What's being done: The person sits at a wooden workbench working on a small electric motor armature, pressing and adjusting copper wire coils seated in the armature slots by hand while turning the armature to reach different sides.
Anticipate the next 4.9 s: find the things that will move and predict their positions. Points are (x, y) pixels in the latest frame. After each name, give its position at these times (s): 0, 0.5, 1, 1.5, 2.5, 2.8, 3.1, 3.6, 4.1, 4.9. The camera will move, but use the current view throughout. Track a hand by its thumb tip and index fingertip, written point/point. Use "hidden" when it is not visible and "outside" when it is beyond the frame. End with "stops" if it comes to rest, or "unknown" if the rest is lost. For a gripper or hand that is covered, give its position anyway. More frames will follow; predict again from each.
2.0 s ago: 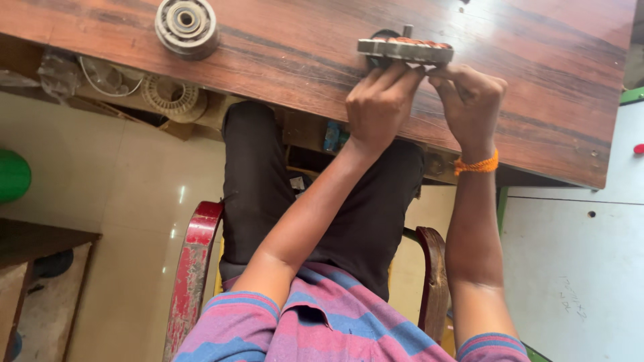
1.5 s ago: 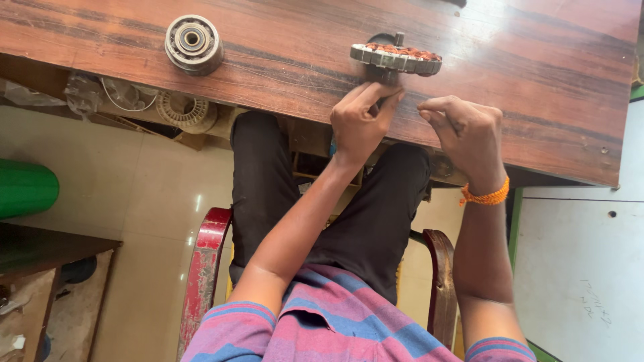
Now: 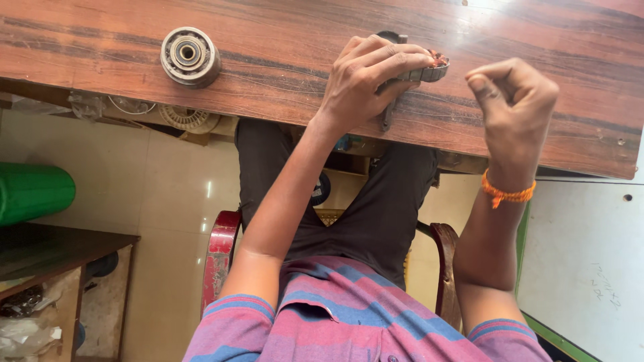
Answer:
motor armature with copper coils: (413, 68) (412, 64) (414, 48) (403, 47) (402, 45) (419, 54) (414, 55) (416, 54) (417, 52) (425, 50)
left hand: (416, 84)/(429, 60) (411, 80)/(428, 51) (414, 53)/(433, 26) (413, 77)/(407, 80) (407, 66)/(403, 75) (417, 68)/(415, 41) (417, 70)/(431, 15) (418, 68)/(437, 26) (412, 63)/(430, 36) (412, 66)/(441, 38)
right hand: (471, 72)/(473, 74) (416, 100)/(415, 98) (414, 97)/(412, 90) (432, 106)/(436, 95) (423, 19)/(426, 19) (442, 22)/(438, 25) (453, 22)/(455, 21) (456, 74)/(459, 76) (462, 41)/(464, 46) (426, 80)/(424, 74)

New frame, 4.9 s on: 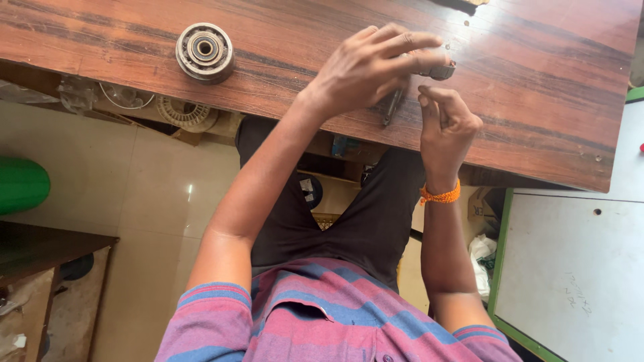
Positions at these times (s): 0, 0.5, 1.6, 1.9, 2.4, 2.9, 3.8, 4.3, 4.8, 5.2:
motor armature with copper coils: (428, 65) (409, 60) (416, 74) (417, 74) (407, 65) (402, 64) (414, 78) (421, 74) (406, 67) (405, 66)
left hand: (414, 80)/(444, 56) (415, 91)/(415, 89) (428, 87)/(432, 27) (429, 88)/(438, 58) (411, 94)/(411, 90) (412, 82)/(403, 87) (417, 89)/(427, 43) (417, 103)/(430, 94) (409, 89)/(402, 91) (414, 85)/(400, 92)
right hand: (425, 93)/(423, 88) (438, 108)/(441, 107) (458, 74)/(466, 77) (433, 92)/(436, 94) (431, 118)/(435, 116) (425, 49)/(431, 55) (456, 75)/(459, 81) (419, 111)/(423, 115) (439, 94)/(445, 98) (431, 45)/(439, 54)

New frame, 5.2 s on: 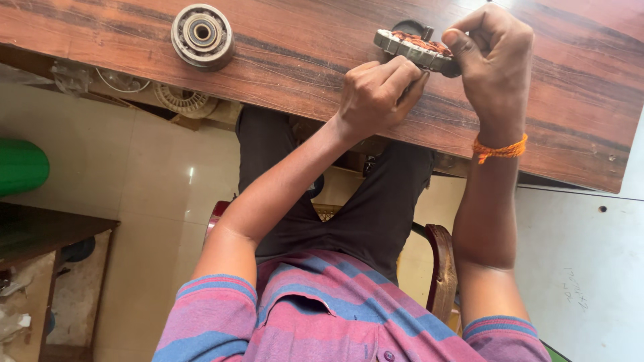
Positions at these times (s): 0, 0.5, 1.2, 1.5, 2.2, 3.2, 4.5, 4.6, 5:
motor armature with copper coils: (417, 52) (425, 56) (428, 64) (416, 56) (411, 53) (423, 72) (414, 54) (419, 59) (424, 67)
left hand: (426, 73)/(410, 81) (433, 76)/(452, 62) (428, 89)/(445, 77) (419, 83)/(417, 83) (418, 75)/(407, 83) (422, 82)/(436, 50) (420, 85)/(418, 82) (423, 87)/(444, 74) (426, 82)/(441, 47)
right hand: (445, 30)/(453, 40) (467, 31)/(466, 31) (432, 101)/(435, 103) (438, 108)/(443, 107) (437, 40)/(443, 43) (440, 97)/(442, 101) (454, 30)/(456, 37) (461, 42)/(462, 47) (446, 92)/(448, 101)

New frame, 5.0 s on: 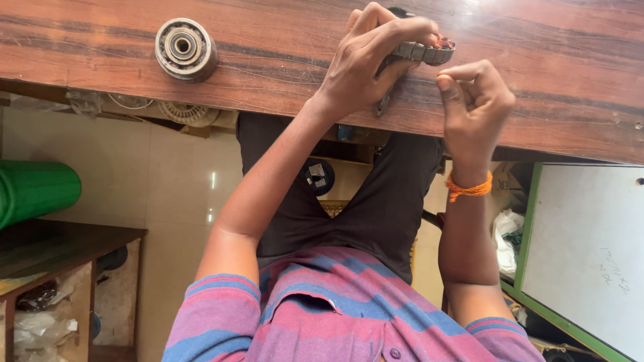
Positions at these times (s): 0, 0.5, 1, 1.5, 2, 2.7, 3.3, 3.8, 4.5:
motor armature with copper coils: (415, 50) (416, 47) (398, 39) (394, 40) (414, 50) (399, 41) (396, 41) (414, 52) (404, 41)
left hand: (419, 65)/(428, 27) (414, 63)/(426, 40) (399, 62)/(393, 66) (402, 59)/(392, 68) (421, 68)/(430, 20) (409, 70)/(407, 67) (400, 64)/(397, 65) (422, 67)/(429, 25) (414, 75)/(412, 68)
right hand: (442, 73)/(445, 82) (424, 78)/(421, 76) (429, 76)/(430, 77) (427, 17)/(427, 17) (445, 44)/(451, 48) (427, 97)/(431, 94) (432, 12)/(434, 15) (447, 60)/(454, 67) (424, 91)/(429, 88)

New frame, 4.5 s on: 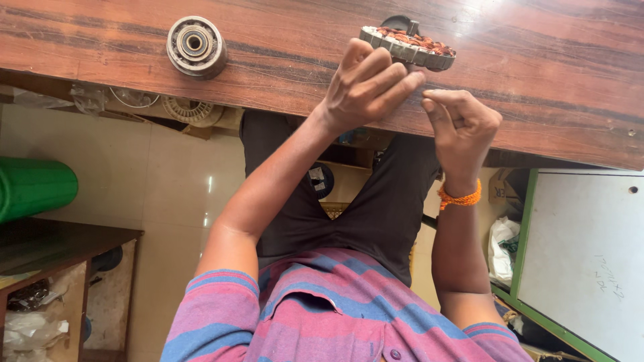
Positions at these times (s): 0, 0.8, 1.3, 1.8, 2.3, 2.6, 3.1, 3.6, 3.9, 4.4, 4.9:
motor armature with copper coils: (408, 48) (405, 42) (416, 59) (408, 50) (397, 45) (405, 41) (422, 60) (407, 52) (396, 47) (412, 55) (421, 60)
left hand: (417, 81)/(415, 75) (412, 80)/(419, 68) (426, 78)/(431, 37) (414, 80)/(420, 76) (402, 64)/(393, 72) (416, 74)/(423, 62) (432, 78)/(441, 43) (414, 75)/(409, 75) (406, 71)/(397, 79) (426, 75)/(446, 54) (428, 75)/(438, 54)
right hand: (426, 97)/(431, 94) (441, 29)/(442, 34) (440, 76)/(447, 81) (416, 108)/(420, 109) (420, 32)/(422, 35) (444, 27)/(449, 30) (451, 72)/(456, 80) (429, 102)/(436, 105) (421, 42)/(428, 46) (451, 29)/(452, 33) (433, 79)/(439, 84)

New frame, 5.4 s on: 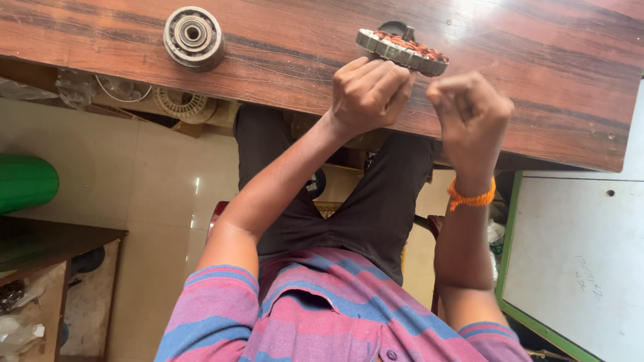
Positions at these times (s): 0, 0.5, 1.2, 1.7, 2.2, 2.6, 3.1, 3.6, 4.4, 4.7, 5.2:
motor armature with copper coils: (402, 52) (401, 46) (413, 58) (394, 48) (398, 47) (408, 53) (408, 57) (397, 47) (417, 58) (412, 58) (398, 48)
left hand: (407, 73)/(398, 80) (421, 79)/(417, 73) (420, 78)/(431, 70) (400, 65)/(394, 73) (402, 64)/(394, 72) (417, 72)/(440, 47) (415, 72)/(422, 58) (407, 70)/(401, 74) (423, 71)/(440, 31) (426, 79)/(435, 44) (401, 70)/(396, 73)
right hand: (432, 87)/(437, 91) (436, 27)/(440, 32) (418, 93)/(422, 99) (422, 46)/(429, 50) (421, 31)/(427, 34) (444, 28)/(445, 33) (423, 79)/(428, 83) (423, 94)/(423, 94) (443, 30)/(444, 29) (434, 73)/(438, 76) (419, 94)/(422, 90)

